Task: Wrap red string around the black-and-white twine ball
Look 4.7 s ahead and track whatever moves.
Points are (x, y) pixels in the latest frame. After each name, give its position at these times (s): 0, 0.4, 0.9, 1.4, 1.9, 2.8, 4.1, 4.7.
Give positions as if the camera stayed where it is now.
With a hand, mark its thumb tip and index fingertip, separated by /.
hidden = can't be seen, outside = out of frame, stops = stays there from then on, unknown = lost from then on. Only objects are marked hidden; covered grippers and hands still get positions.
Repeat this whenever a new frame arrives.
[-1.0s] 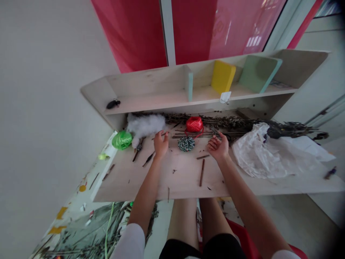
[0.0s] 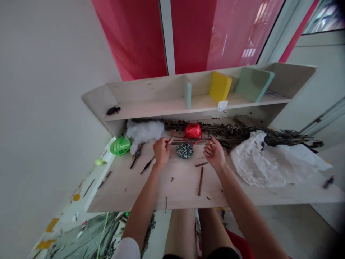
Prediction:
thin brown stick: (170, 140) (187, 147) (190, 146) (192, 147) (191, 146) (184, 142) (184, 144) (192, 147)
red string: (174, 134) (194, 146) (196, 142) (198, 143) (199, 143) (195, 141) (195, 143) (200, 141)
left hand: (171, 142)/(169, 142) (190, 151)/(189, 149) (189, 149)/(187, 148) (189, 150)/(189, 149) (186, 149)/(185, 147) (182, 145)/(181, 146) (181, 146)/(182, 145) (188, 150)/(186, 149)
right hand: (211, 138)/(210, 143) (200, 142)/(196, 143) (199, 142)/(198, 145) (200, 143)/(202, 145) (207, 139)/(204, 146) (206, 141)/(204, 139) (206, 144)/(202, 143) (213, 142)/(213, 138)

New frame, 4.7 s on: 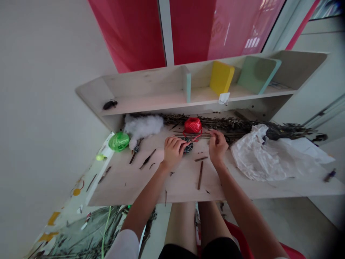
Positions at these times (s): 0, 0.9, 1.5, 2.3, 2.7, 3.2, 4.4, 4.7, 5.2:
thin brown stick: (191, 141) (195, 144) (191, 139) (189, 139) (190, 140) (190, 140) (190, 140) (190, 139) (182, 136)
red string: (200, 135) (201, 141) (199, 134) (196, 138) (197, 140) (196, 139) (197, 138) (197, 135) (193, 134)
left hand: (187, 145)/(186, 144) (192, 147)/(190, 147) (186, 143)/(183, 142) (183, 143)/(182, 144) (184, 144)/(183, 144) (185, 144)/(183, 144) (185, 144)/(183, 144) (184, 143)/(182, 144) (179, 141)/(178, 144)
right hand: (213, 137)/(213, 132) (217, 134)/(217, 134) (208, 126)/(207, 126) (199, 139)/(194, 137) (198, 139)/(194, 141) (198, 139)/(194, 141) (200, 134)/(200, 139) (209, 131)/(209, 135) (226, 128)/(225, 130)

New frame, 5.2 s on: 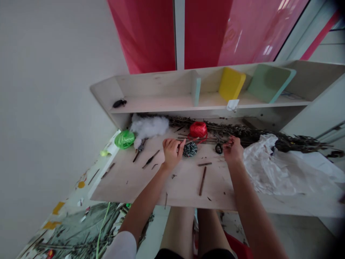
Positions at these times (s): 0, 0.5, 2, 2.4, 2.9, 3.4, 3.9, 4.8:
thin brown stick: (188, 139) (173, 140) (168, 138) (181, 144) (179, 141) (177, 141) (168, 137) (163, 140)
red string: (198, 138) (185, 137) (179, 136) (190, 145) (197, 141) (201, 141) stops
left hand: (184, 143)/(182, 147) (169, 136)/(169, 145) (162, 136)/(162, 144) (176, 140)/(173, 149) (173, 138)/(172, 148) (171, 138)/(169, 146) (162, 136)/(164, 143) (158, 135)/(158, 143)
right hand: (233, 134)/(232, 137) (243, 139)/(243, 140) (271, 139)/(263, 135) (191, 150)/(190, 144) (204, 140)/(203, 143) (222, 136)/(226, 133) (236, 135)/(241, 134) (265, 137)/(272, 146)

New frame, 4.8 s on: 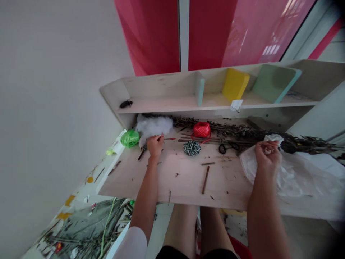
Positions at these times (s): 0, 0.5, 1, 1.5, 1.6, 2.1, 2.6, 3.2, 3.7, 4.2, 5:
thin brown stick: (167, 139) (157, 135) (171, 137) (185, 145) (185, 145) (184, 144) (177, 141) (164, 135) (184, 143) (185, 144) (188, 147)
red string: (203, 142) (203, 142) (204, 141) (196, 145) (196, 145) (199, 145) (206, 142) (203, 141) (193, 142) (196, 142) (203, 143)
left hand: (162, 135)/(162, 142) (150, 133)/(153, 139) (164, 132)/(167, 140) (180, 137)/(179, 146) (179, 137)/(178, 146) (177, 136)/(177, 145) (171, 134)/(171, 143) (158, 133)/(162, 139) (178, 136)/(179, 145) (179, 137)/(180, 146) (181, 139)/(181, 149)
right hand: (270, 138)/(277, 146) (273, 146)/(277, 144) (216, 139)/(224, 126) (198, 149)/(193, 149) (198, 149)/(194, 150) (200, 150)/(195, 150) (210, 146)/(207, 146) (239, 138)/(235, 136) (191, 153)/(191, 146) (199, 150)/(197, 146) (207, 145)/(203, 145)

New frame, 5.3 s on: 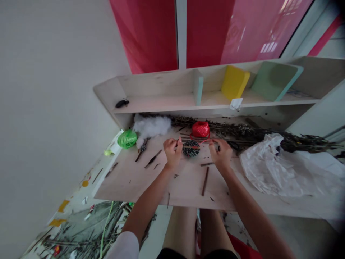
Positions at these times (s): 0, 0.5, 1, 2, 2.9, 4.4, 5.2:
thin brown stick: (187, 147) (161, 136) (152, 135) hidden (126, 154) hidden (94, 221)
red string: (205, 142) (203, 142) (203, 142) (204, 143) (205, 144) (205, 146) (206, 155)
left hand: (180, 139)/(179, 150) (154, 134)/(159, 141) (147, 137)/(151, 141) unknown
right hand: (211, 143)/(209, 142) (231, 139)/(226, 145) (250, 139)/(245, 141) (232, 138)/(233, 142) (274, 138)/(273, 146) (261, 155)/(259, 154) (213, 159)/(215, 161)

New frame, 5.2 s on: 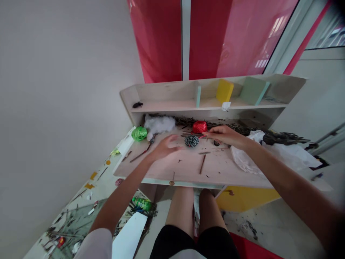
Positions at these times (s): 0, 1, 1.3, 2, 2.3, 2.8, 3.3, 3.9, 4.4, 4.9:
left hand: (180, 148)/(179, 138) (183, 152)/(186, 152) (157, 144)/(159, 145) (214, 146)/(208, 133) (197, 137)/(198, 145) (180, 133)/(181, 139) (171, 136)/(171, 137) (205, 142)/(205, 147) (192, 133)/(190, 141) (187, 133)/(186, 139)
right hand: (205, 134)/(208, 139) (222, 128)/(223, 134) (234, 135)/(233, 140) (202, 139)/(204, 143) (208, 138)/(208, 142) (215, 139)/(216, 145) (214, 141)/(215, 147) (203, 143)/(204, 147) (201, 137)/(203, 142) (198, 136)/(200, 143)

